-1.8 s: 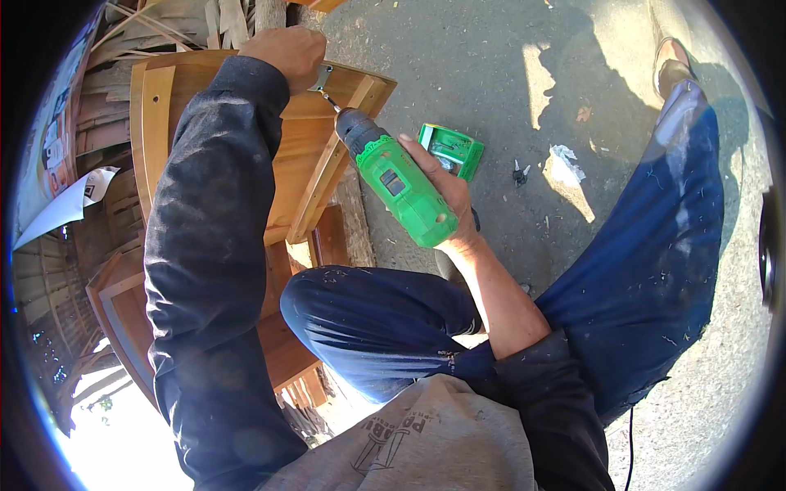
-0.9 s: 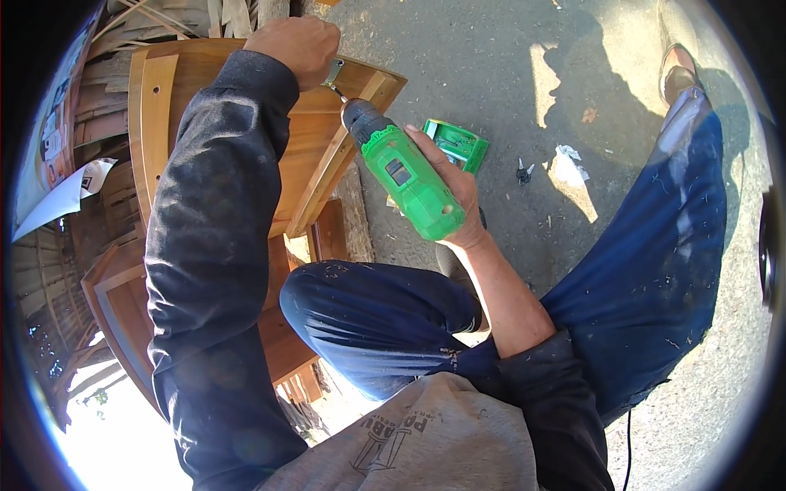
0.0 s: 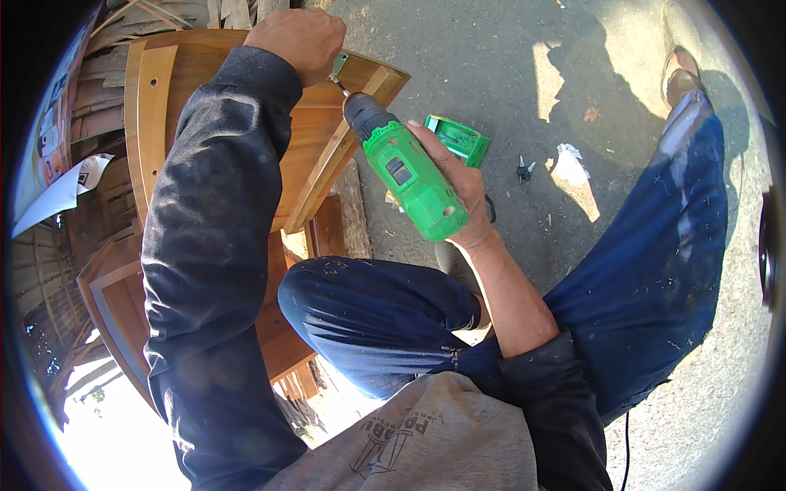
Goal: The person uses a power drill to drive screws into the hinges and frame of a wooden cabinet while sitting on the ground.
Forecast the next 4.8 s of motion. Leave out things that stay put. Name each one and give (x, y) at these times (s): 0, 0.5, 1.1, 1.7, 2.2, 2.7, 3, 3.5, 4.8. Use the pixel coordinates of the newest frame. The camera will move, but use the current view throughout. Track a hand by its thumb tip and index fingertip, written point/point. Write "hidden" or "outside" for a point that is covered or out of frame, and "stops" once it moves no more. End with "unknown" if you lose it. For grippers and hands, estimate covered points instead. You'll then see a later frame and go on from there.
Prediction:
green cordless drill: (407, 171) (409, 171) (406, 175) (403, 175) (406, 179) (407, 179) (408, 177) (405, 182) (669, 109)
left hand: (317, 52)/(310, 42) (320, 48)/(311, 41) (321, 48)/(312, 43) (322, 50)/(314, 43) (321, 52)/(319, 40) (318, 59)/(317, 43) (323, 56)/(318, 44) (330, 50)/(324, 48) (462, 144)/(470, 136)
right hand: (397, 191)/(410, 128) (400, 187)/(415, 126) (393, 194)/(410, 127) (397, 190)/(408, 123) (396, 191)/(403, 123) (397, 194)/(401, 122) (399, 191)/(401, 121) (397, 193)/(401, 123) (644, 146)/(652, 94)

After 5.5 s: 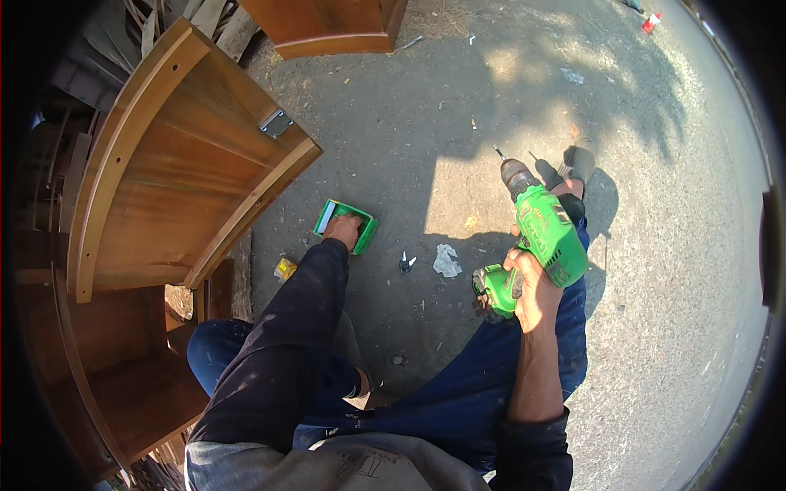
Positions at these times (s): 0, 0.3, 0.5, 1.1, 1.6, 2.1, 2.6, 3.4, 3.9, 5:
green cordless drill: (544, 230) (533, 224) (522, 220) (457, 279) (464, 258) (456, 267) (447, 278) (463, 244) (370, 255) (353, 249)
small metal screw: hidden hidden hidden (360, 143) (354, 140) (343, 157) (344, 157) (379, 95) (302, 159) (290, 162)
left hand: (353, 226)/(359, 224) (355, 220)/(354, 218) (356, 223)/(353, 214) (342, 119)/(348, 117) (334, 130)/(349, 133) (321, 145)/(340, 138) (320, 147)/(345, 140) (289, 72)/(301, 64) (267, 129)/(305, 100) (281, 163)/(316, 93)
right hand: (514, 255)/(528, 224) (504, 252)/(519, 221) (493, 248)/(505, 215) (434, 300)/(477, 243) (435, 298)/(463, 227) (428, 299)/(450, 229) (424, 301)/(419, 263) (434, 271)/(456, 215) (356, 279)/(381, 221) (341, 277)/(364, 209)

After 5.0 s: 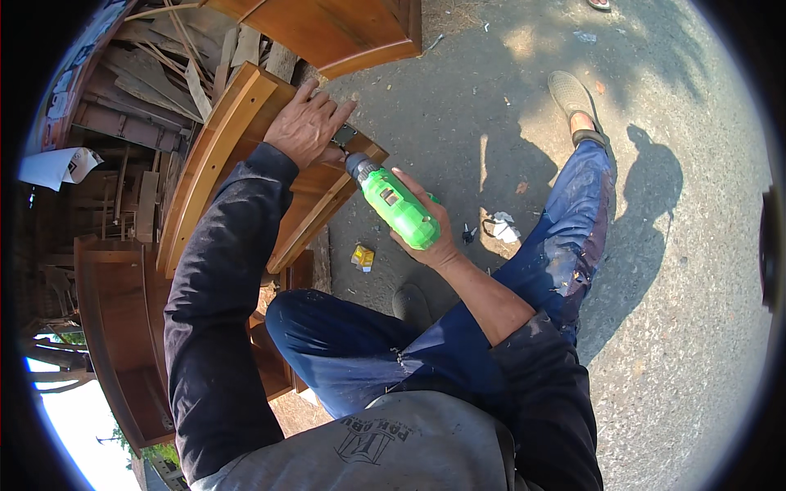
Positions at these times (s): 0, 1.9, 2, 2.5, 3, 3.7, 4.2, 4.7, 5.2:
green cordless drill: (395, 204) (393, 206) (393, 206) (394, 207) (392, 209) (394, 193) (405, 216) (545, 162) (569, 173)
left hand: (337, 154)/(350, 101) (335, 149)/(358, 105) (336, 148)/(359, 104) (336, 149)/(362, 102) (336, 142)/(366, 100) (337, 122)/(349, 108) (345, 131)/(352, 121) (371, 128)/(368, 113) (422, 206)/(421, 199)
right hand: (391, 231)/(396, 171) (382, 223)/(392, 172) (383, 224)/(392, 173) (386, 223)/(395, 171) (385, 226)/(393, 170) (393, 208)/(390, 158) (403, 224)/(404, 183) (519, 187)/(528, 153) (546, 194)/(557, 167)

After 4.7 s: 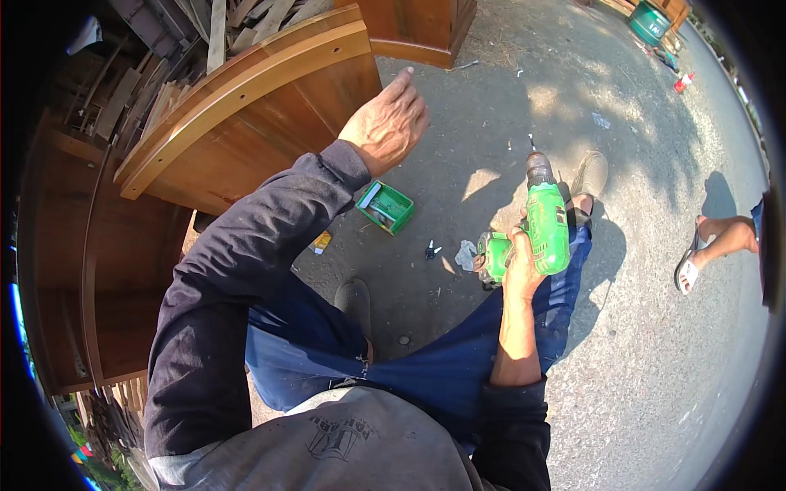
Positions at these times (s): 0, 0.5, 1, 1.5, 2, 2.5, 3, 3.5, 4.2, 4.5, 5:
green cordless drill: (545, 222) (556, 236) (544, 237) (521, 227) (490, 254) (489, 251) (467, 251) (441, 235) (429, 228) (424, 225) (421, 219)
small metal screw: hidden hidden hidden hidden (443, 149) (435, 152) (427, 155) (413, 148) (407, 143) (405, 141) (401, 138)
left hand: (408, 124)/(412, 109) (394, 209)/(395, 202) (393, 208)/(397, 206) (406, 187)/(407, 185) (437, 131)/(442, 138) (427, 139)/(436, 146) (416, 139)/(431, 144) (374, 124)/(395, 94) (369, 124)/(376, 114) (377, 137)/(379, 112) (378, 136)/(381, 113)
right hand: (515, 234)/(533, 208) (530, 246)/(547, 228) (521, 249)/(537, 234) (500, 240)/(517, 222) (473, 264)/(490, 237) (472, 264)/(488, 234) (448, 261)/(480, 223) (425, 244)/(458, 207) unknown

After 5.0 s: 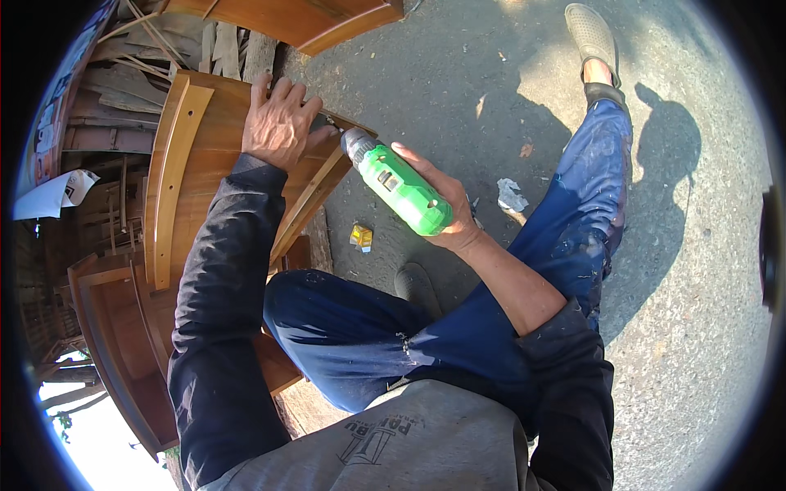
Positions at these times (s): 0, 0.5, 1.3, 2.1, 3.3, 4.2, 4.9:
green cordless drill: (399, 185) (399, 190) (400, 191) (399, 191) (416, 194) (574, 141) (517, 152)
left hand: (325, 127)/(311, 107) (325, 131)/(313, 107) (326, 129)/(314, 108) (326, 127)/(315, 109) (329, 122)/(316, 108) (414, 180)/(416, 175) (419, 180)/(418, 176)
right hand: (390, 207)/(396, 151) (390, 210)/(396, 153) (392, 210)/(396, 152) (393, 210)/(396, 148) (416, 206)/(405, 152) (557, 162)/(573, 126) (505, 178)/(530, 128)

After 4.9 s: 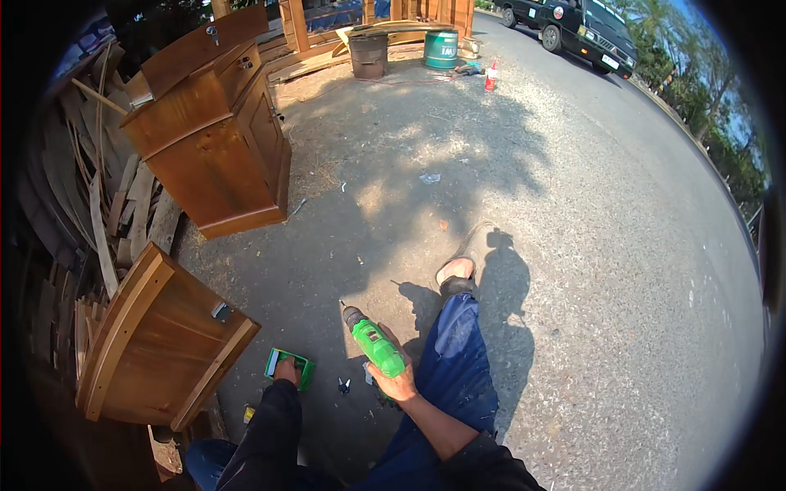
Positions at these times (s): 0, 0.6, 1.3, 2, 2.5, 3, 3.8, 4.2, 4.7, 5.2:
green cordless drill: (375, 344) (357, 351) (336, 378) (332, 365) (321, 387) (302, 371) (294, 373) stops
small metal screw: hidden hidden (268, 330) (254, 333) (254, 339) (237, 316) stops
left hand: (296, 369)/(295, 366) (290, 363)/(286, 358) (257, 319)/(262, 323) (240, 322)/(249, 328) (243, 327)/(250, 331) (225, 315)/(223, 278) (230, 322)/(206, 296) stops
right hand: (369, 363)/(382, 325) (352, 373)/(364, 332) (333, 392)/(328, 355) (327, 392)/(317, 380) (312, 401)/(306, 368) (299, 384)/(299, 342) (287, 386)/(288, 344) stops

